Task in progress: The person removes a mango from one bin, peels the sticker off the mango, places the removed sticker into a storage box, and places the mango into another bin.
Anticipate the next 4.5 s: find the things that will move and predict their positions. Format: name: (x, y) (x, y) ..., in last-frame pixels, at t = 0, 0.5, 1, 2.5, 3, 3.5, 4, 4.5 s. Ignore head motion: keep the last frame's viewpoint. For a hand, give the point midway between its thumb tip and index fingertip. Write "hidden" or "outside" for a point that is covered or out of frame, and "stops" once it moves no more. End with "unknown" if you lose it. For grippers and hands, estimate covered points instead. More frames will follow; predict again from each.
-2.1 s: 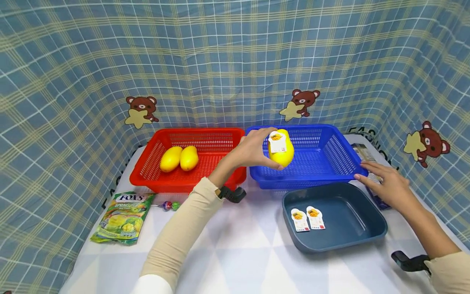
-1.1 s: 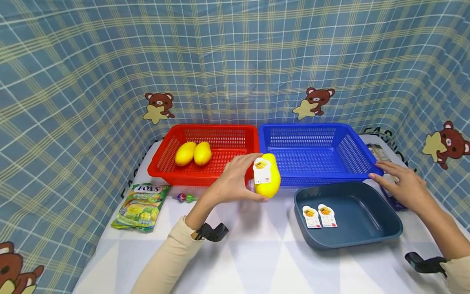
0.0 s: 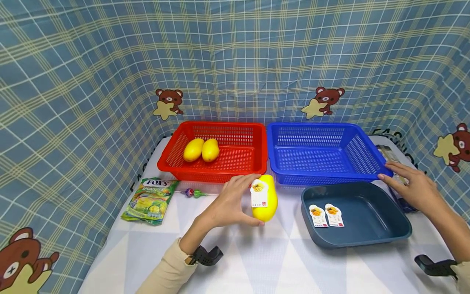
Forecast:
yellow mango: (264, 198) (263, 207) (261, 212) (260, 217) stops
white fruit label sticker: (259, 194) (258, 202) (257, 206) (257, 211) stops
left hand: (260, 199) (259, 208) (257, 212) (256, 217) stops
right hand: (383, 170) (383, 170) (383, 170) (364, 174) (338, 181) (311, 187) (290, 194) (277, 198)

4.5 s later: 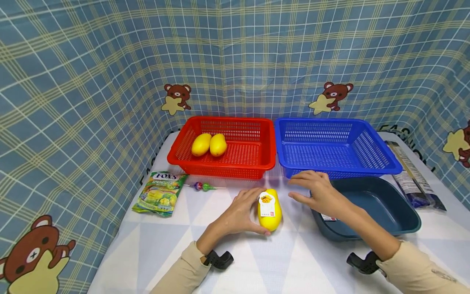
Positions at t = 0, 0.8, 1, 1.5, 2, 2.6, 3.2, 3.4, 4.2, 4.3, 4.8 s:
white fruit label sticker: (267, 204) (267, 204) (267, 204) (268, 204) (267, 203) (298, 196) (324, 197) (333, 196) (360, 205) (363, 207) (362, 210)
right hand: (286, 192) (267, 194) (264, 195) (264, 196) (269, 193) (302, 190) (328, 190) (337, 189) (362, 198) (363, 199) (359, 201)

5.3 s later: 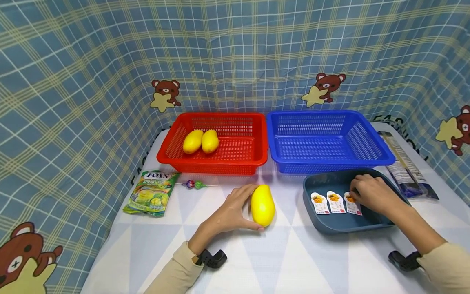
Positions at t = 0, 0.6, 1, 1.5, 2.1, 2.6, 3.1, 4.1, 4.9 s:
left hand: (259, 208) (259, 207) (259, 208) (259, 207) (259, 207) (259, 207) (259, 207) (257, 206) (185, 147)
right hand: (349, 195) (345, 186) (335, 184) (318, 183) (287, 190) (275, 196) (265, 202) (258, 205) (259, 206)

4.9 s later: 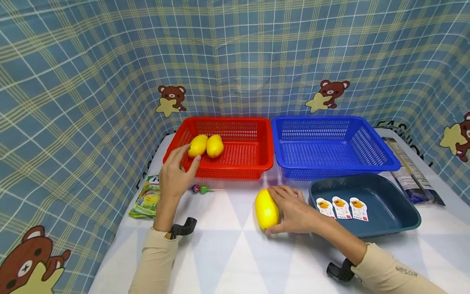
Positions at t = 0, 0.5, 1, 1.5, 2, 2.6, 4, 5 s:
yellow mango: (267, 210) (267, 206) (267, 185) (259, 158) (248, 140) (235, 125) (224, 133) (230, 147)
left hand: (193, 151) (173, 156) stops
right hand: (265, 210) (265, 206) (266, 187) (257, 159) (247, 140) (233, 125) (222, 132) (228, 145)

